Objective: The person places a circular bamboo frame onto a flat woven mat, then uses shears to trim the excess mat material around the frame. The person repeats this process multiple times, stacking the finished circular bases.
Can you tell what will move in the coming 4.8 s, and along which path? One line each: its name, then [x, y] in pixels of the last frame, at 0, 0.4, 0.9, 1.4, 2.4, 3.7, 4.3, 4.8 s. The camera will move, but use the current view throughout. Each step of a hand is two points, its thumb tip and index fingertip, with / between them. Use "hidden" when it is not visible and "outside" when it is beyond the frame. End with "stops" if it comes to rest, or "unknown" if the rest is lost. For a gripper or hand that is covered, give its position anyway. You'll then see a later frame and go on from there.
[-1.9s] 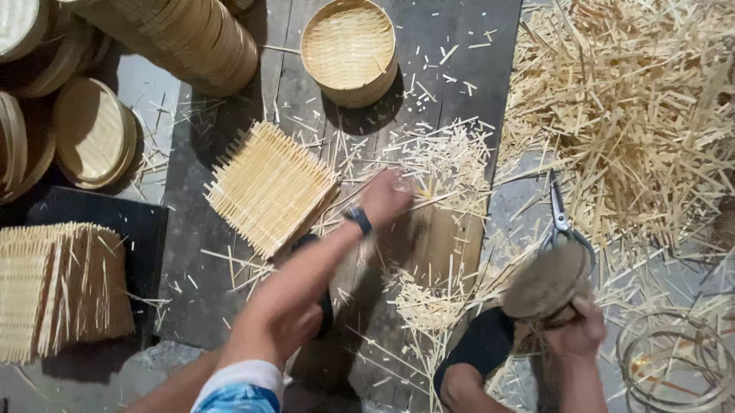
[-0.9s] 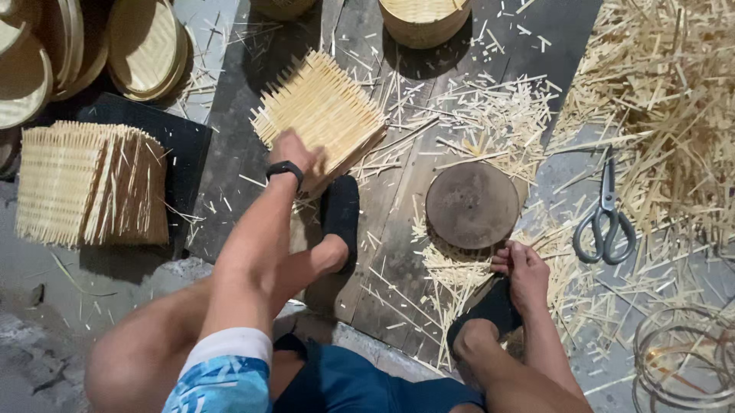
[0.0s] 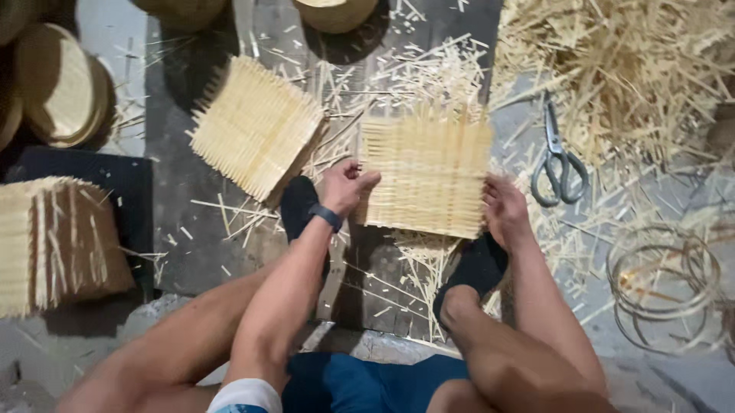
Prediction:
woven bamboo mat: [423, 172] [428, 174] [427, 170] [434, 171] [442, 180] stops
left hand: [376, 172]/[365, 165] [384, 174]/[378, 168] [387, 175]/[378, 161] [385, 177]/[368, 160] [477, 145]/[481, 157] [393, 143]/[394, 164] [398, 178]/[396, 169] [398, 174]/[394, 167]
right hand: [499, 181]/[480, 179] [472, 187]/[480, 179] [468, 184]/[477, 181] [497, 189]/[505, 183] [629, 272]/[623, 262] [548, 170]/[523, 185] [488, 187]/[495, 182] [487, 188]/[496, 186]

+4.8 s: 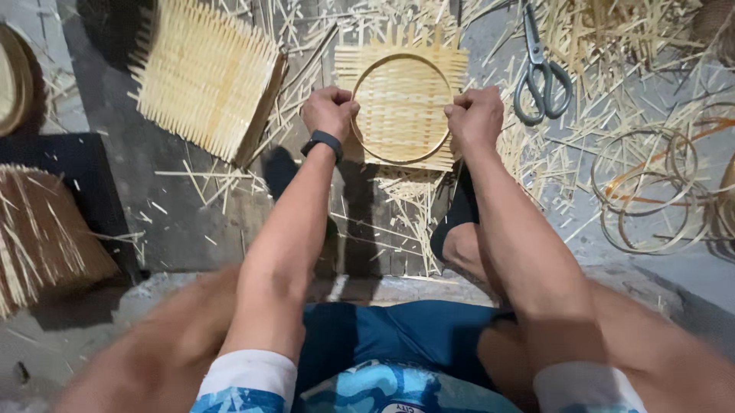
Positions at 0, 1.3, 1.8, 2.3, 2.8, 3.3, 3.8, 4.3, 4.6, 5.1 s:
woven bamboo mat: [401, 103] [411, 90] [401, 89] [399, 107] [399, 106] [401, 103] [395, 121] [394, 115] [394, 118] [403, 120]
grey metal shears: [537, 60] [537, 60] [537, 60] [537, 60] [537, 60] [537, 60] [528, 63] [525, 88] [488, 136] [473, 126]
left hand: [353, 104]/[347, 96] [396, 56]/[393, 42] [392, 55]/[391, 50] [387, 50]/[386, 57] [385, 48]/[380, 60] [408, 86]/[404, 42] [388, 185]/[394, 154] [424, 144]/[408, 90] [418, 161]/[427, 108] [428, 153]/[397, 95]
right hand: [449, 106]/[459, 102] [381, 161]/[393, 113] [386, 135]/[384, 101] [412, 50]/[411, 54] [424, 46]/[423, 65] [583, 62]/[583, 70] [532, 127]/[548, 117] [521, 126]/[542, 99] [496, 154]/[513, 146] [487, 137]/[502, 121]

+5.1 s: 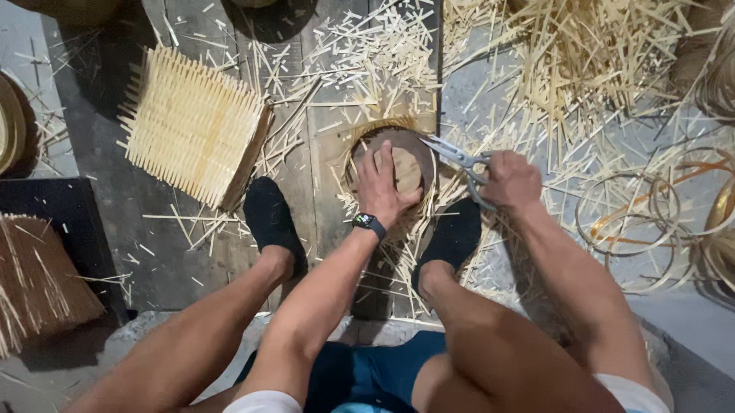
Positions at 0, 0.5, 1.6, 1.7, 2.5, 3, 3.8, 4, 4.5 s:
grey metal shears: [465, 162] [460, 151] [457, 142] [460, 142] [458, 147] [460, 152] [462, 150] [454, 145] [454, 143]
left hand: [417, 193]/[384, 141] [404, 205]/[404, 142] [406, 204]/[406, 145] [413, 192]/[394, 139] [405, 192]/[408, 144] [412, 189]/[387, 134] [414, 193]/[399, 138] [412, 199]/[408, 142] [395, 209]/[423, 159]
right hand: [476, 176]/[491, 160] [467, 164]/[490, 148] [474, 157]/[492, 152] [473, 158]/[495, 147] [467, 166]/[488, 158] [472, 163]/[486, 149] [469, 167]/[485, 154] [466, 167]/[483, 143] [464, 159]/[480, 154]

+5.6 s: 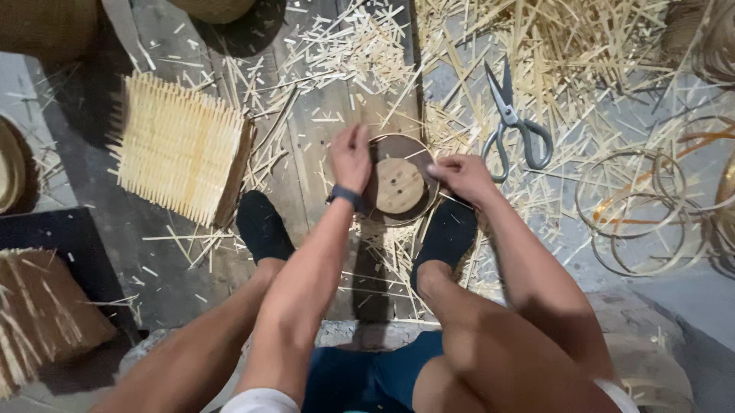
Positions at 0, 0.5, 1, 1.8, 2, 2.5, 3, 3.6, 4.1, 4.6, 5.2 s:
round wooden mold: [397, 179] [394, 179] [384, 160] [416, 153] [461, 164] [519, 163] [515, 165] [516, 163] [490, 155] [376, 165] [352, 159]
woven bamboo mat: hidden hidden hidden [407, 142] [373, 157] [359, 150] outside outside outside outside outside
thin bamboo ring: [395, 179] [394, 179] [382, 160] [410, 143] [373, 157] [359, 150] outside outside outside outside outside
left hand: [366, 131]/[361, 130] [354, 172]/[344, 173] [368, 193]/[372, 197] [393, 164]/[389, 145] [336, 128]/[342, 137] [400, 188]/[390, 166] [256, 42]/[258, 35] outside [352, 107]/[346, 102] [318, 123]/[316, 122] outside
right hand: [432, 172]/[438, 166] [433, 178]/[439, 180] [414, 185]/[416, 188] [410, 185]/[430, 145] [503, 172]/[479, 137] [502, 162]/[546, 133] [500, 166]/[544, 135] [502, 168]/[544, 136] [506, 151]/[520, 124] [417, 170]/[425, 154] outside

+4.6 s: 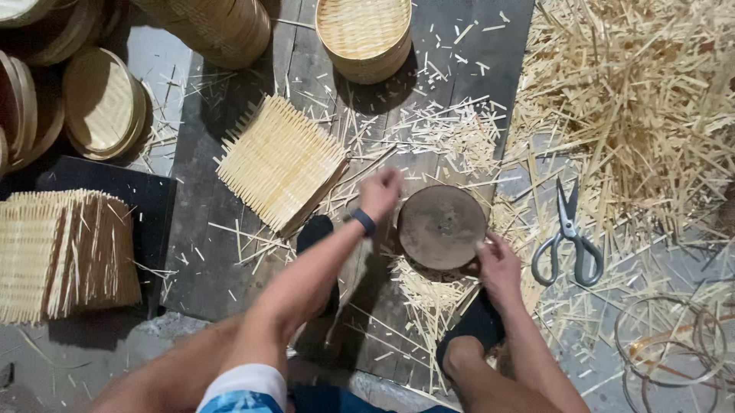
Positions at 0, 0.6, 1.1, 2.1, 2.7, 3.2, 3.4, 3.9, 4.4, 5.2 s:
round wooden mold: [442, 227] [433, 216] [433, 216] [433, 216] hidden hidden hidden hidden hidden hidden
woven bamboo mat: [363, 19] [365, 23] [362, 25] hidden hidden hidden [392, 20] [392, 20] [392, 20] hidden
thin bamboo ring: [363, 19] [365, 23] [362, 25] hidden hidden hidden [392, 20] [392, 20] [392, 20] hidden
woven bamboo mat: [281, 162] [281, 162] [281, 162] [349, 121] [444, 206] [448, 204] [445, 208] [474, 218] stops
thin bamboo ring: hidden hidden hidden hidden hidden hidden [704, 331] [730, 305] [580, 384] [516, 327]
left hand: [400, 177]/[396, 175] [324, 13]/[294, 4] [324, 11]/[324, 12] [335, 162]/[340, 158] [405, 211]/[394, 199] [408, 217]/[400, 214] [410, 220]/[405, 209] [424, 164]/[423, 149] [544, 235]/[544, 276] [482, 185]/[476, 246]
right hand: [478, 243]/[486, 232] [421, 35]/[438, 2] [408, 17]/[404, 2] [528, 253]/[518, 249] [486, 232]/[490, 227] [515, 241]/[523, 234] [615, 288]/[631, 289] [679, 330]/[682, 316] [574, 310]/[595, 299] [498, 267]/[501, 263]

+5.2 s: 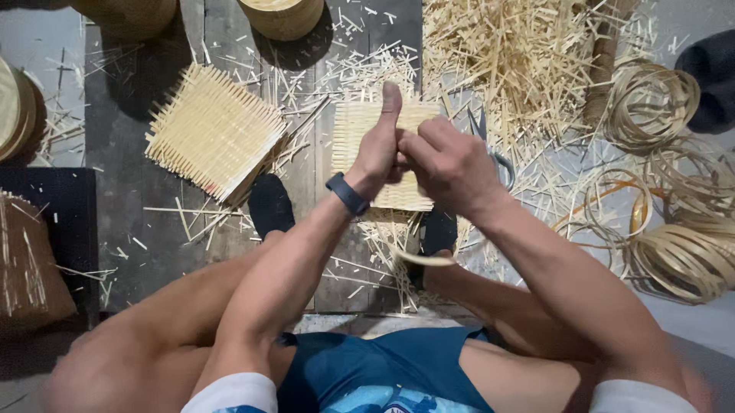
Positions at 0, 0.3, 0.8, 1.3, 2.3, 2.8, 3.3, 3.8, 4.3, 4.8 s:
woven bamboo mat: [385, 155] [385, 155] [385, 155] [385, 155] [385, 155] [385, 155] [385, 155] [385, 155] [380, 155] [381, 133]
thin bamboo ring: [434, 206] [390, 160] [394, 169] [387, 154] [383, 138] [379, 163] [380, 163] [381, 170] [380, 168] [377, 160]
left hand: [379, 89]/[389, 151] [323, 85]/[349, 107] [343, 115]/[358, 128] [339, 104]/[332, 133] [320, 122]/[329, 119] [340, 163]/[334, 158] [339, 161]/[332, 154] [342, 169]/[334, 164] [340, 174]/[333, 169] [369, 124]/[368, 114]
right hand: [407, 153]/[408, 145] [401, 181]/[403, 180] [383, 226]/[390, 220] [450, 109]/[450, 143] [436, 134]/[437, 132] [421, 161]/[424, 157] [420, 161]/[425, 157] [421, 167]/[426, 162] [421, 165]/[423, 161] [357, 204]/[363, 171]

